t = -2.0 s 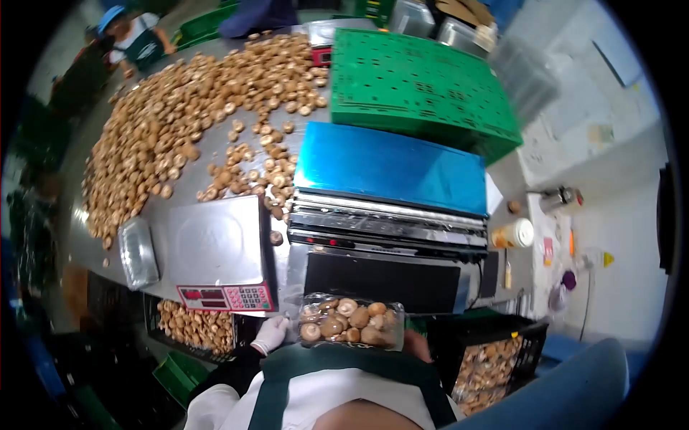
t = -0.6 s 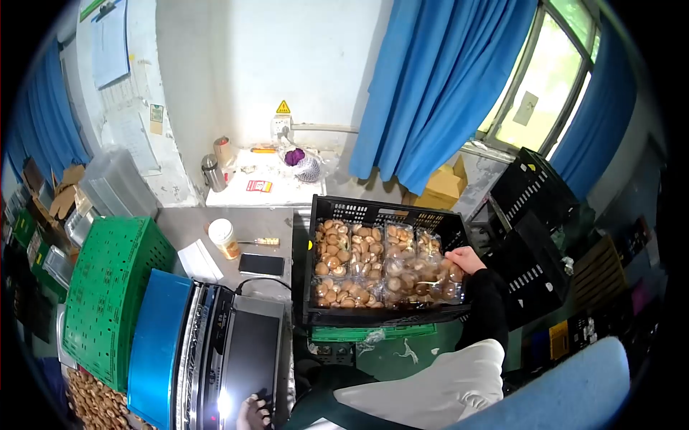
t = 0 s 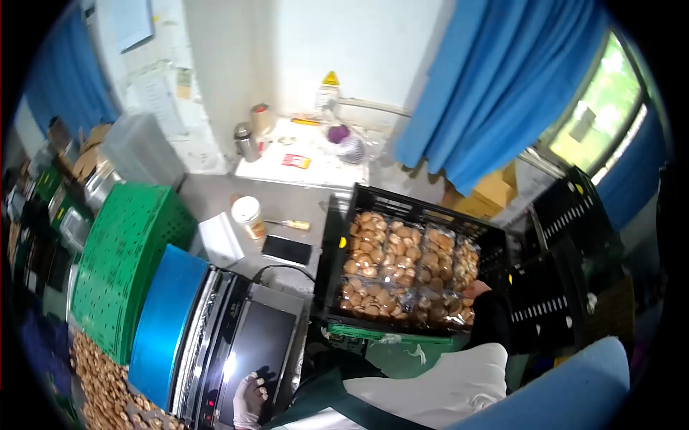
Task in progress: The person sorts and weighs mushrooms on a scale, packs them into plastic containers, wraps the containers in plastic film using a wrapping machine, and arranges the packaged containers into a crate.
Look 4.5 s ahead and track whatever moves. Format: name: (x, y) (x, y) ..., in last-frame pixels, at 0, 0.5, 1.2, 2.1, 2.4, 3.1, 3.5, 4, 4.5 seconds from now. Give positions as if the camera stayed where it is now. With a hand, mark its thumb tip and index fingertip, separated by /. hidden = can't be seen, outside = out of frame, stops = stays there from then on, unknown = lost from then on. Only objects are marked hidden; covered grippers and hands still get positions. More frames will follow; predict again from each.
handful of mushrooms: hidden hidden hidden hidden hidden (174, 423) (172, 421) (151, 417) outside
left hand: (243, 378)/(253, 376) (250, 391)/(257, 384) outside outside outside outside outside/(159, 422) outside/(136, 414) unknown
right hand: (461, 295)/(465, 295) (381, 221)/(388, 221) (206, 429)/(204, 425) outside (178, 422)/(166, 397) (169, 416)/(168, 395) (165, 422)/(163, 406) (145, 417)/(144, 405) unknown

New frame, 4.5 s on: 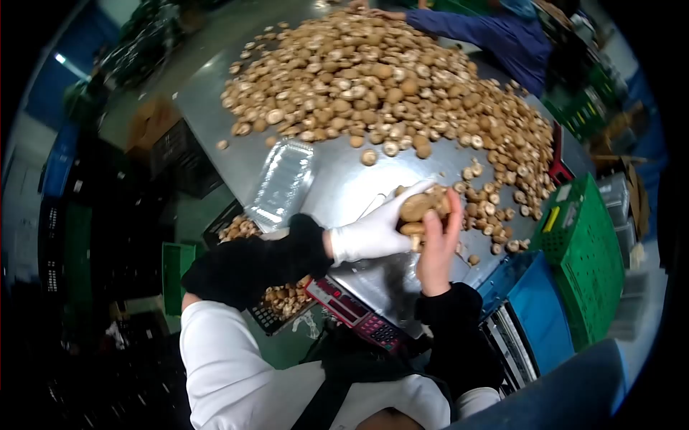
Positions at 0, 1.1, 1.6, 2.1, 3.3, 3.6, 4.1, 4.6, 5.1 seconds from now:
handful of mushrooms: hidden hidden hidden hidden (482, 207) (482, 207) (492, 209) (477, 223) (478, 216)
left hand: (423, 246)/(432, 184) (310, 215)/(312, 181) (413, 206)/(404, 188) (423, 226)/(426, 219) (456, 189)/(463, 176) (470, 183)/(477, 162) (497, 201)/(499, 185) (459, 229)/(482, 204) (471, 226)/(488, 204)
right hand: (426, 212)/(446, 190) (481, 274)/(482, 267) (455, 280)/(455, 284) (474, 240)/(480, 245) (500, 234)/(511, 231) (492, 223)/(504, 220) (504, 209)/(512, 214) (494, 221)/(486, 222) (492, 214)/(488, 212)

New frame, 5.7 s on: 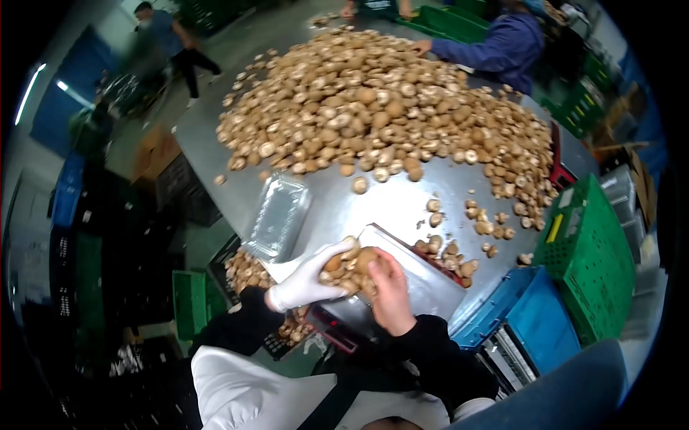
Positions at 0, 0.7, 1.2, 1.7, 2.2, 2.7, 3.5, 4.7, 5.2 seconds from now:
handful of mushrooms: (447, 258) (447, 258) (447, 258) (442, 251) (464, 245) (332, 273) hidden hidden hidden
left hand: (345, 293)/(351, 245) (272, 260)/(262, 225) (445, 209)/(442, 184) (452, 236)/(445, 235) (478, 229)/(472, 225) (322, 271)/(316, 250) (242, 256)/(241, 241) (462, 228)/(463, 223) (483, 234)/(487, 208)
right hand: (370, 263)/(369, 252) (403, 276)/(409, 260) (472, 263)/(479, 269) (457, 234)/(457, 237) (488, 234)/(483, 232) (341, 260)/(350, 242) (434, 260)/(432, 251) (470, 233)/(477, 233) (488, 216)/(492, 216)

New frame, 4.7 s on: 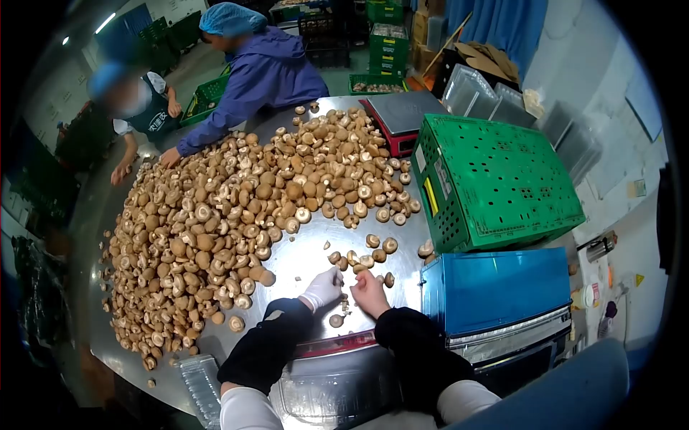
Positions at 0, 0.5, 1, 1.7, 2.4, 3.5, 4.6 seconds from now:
handful of mushrooms: (364, 256) (356, 263) (351, 296) (349, 292) outside hidden hidden
left hand: (342, 286)/(340, 281) (361, 280)/(350, 249) (331, 317)/(340, 271) (344, 305)/(350, 271) outside (346, 323)/(344, 312) (334, 299)/(332, 296)
right hand: (351, 287)/(357, 280) (355, 256)/(361, 248) (361, 303)/(373, 275) (346, 309)/(353, 278) outside (373, 308)/(377, 303) (335, 301)/(335, 296)

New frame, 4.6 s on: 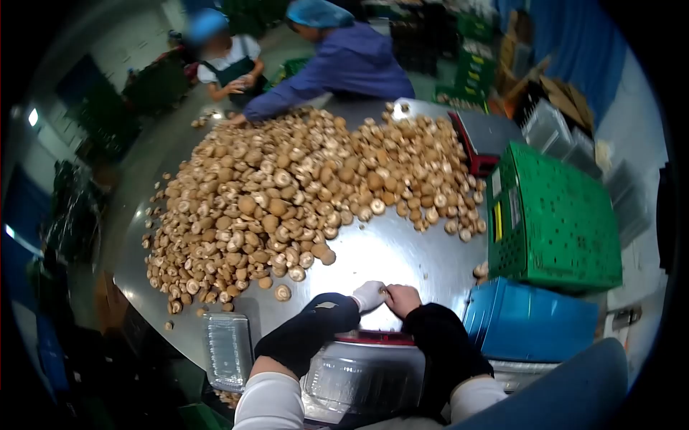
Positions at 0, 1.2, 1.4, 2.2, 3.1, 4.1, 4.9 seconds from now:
left hand: (386, 294)/(384, 290) outside/(251, 428) (222, 422)/(235, 416) (245, 246)/(226, 237) (300, 257)/(279, 232) (277, 266)/(260, 252) (379, 266)/(385, 241)
right hand: (386, 296)/(387, 291) outside (334, 422)/(329, 412) (320, 270)/(320, 258) (307, 248)/(307, 224) (324, 221)/(330, 201) (410, 265)/(408, 246)

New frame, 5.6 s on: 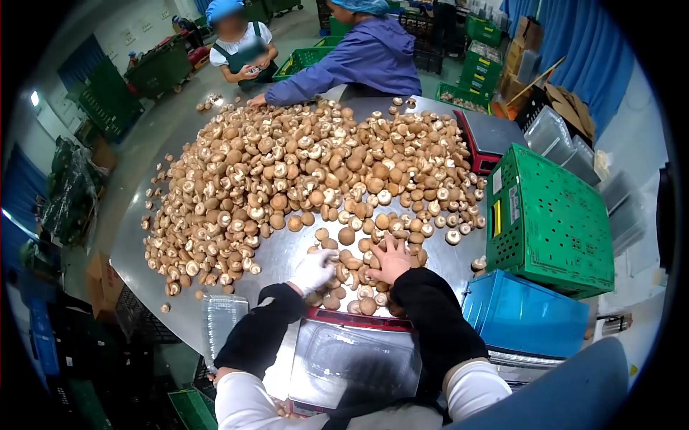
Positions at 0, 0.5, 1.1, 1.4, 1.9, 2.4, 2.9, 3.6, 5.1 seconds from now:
handful of large mushrooms: hidden (423, 263) (432, 289) (368, 366) (357, 383) stops
few large mushrooms: hidden hidden hidden hidden hidden (349, 279) (354, 273) (329, 374) (329, 367)
few brown mushrooms: hidden hidden hidden hidden hidden (386, 282) (393, 279) (362, 371) (357, 368)
left hand: (333, 264)/(336, 253) (352, 244)/(357, 237) (384, 267)/(377, 259) (355, 376)/(367, 354) (341, 376)/(345, 348) (356, 290)/(368, 270) (360, 287)/(357, 260) (337, 393)/(327, 361) (309, 369)/(307, 356)
right hand: (370, 270)/(374, 243) (429, 237)/(415, 242) (452, 262)/(428, 268) (373, 391)/(374, 369) (383, 314)/(378, 298) (381, 293)/(378, 278) (390, 285)/(393, 279) (355, 398)/(348, 373) (362, 306)/(363, 300)

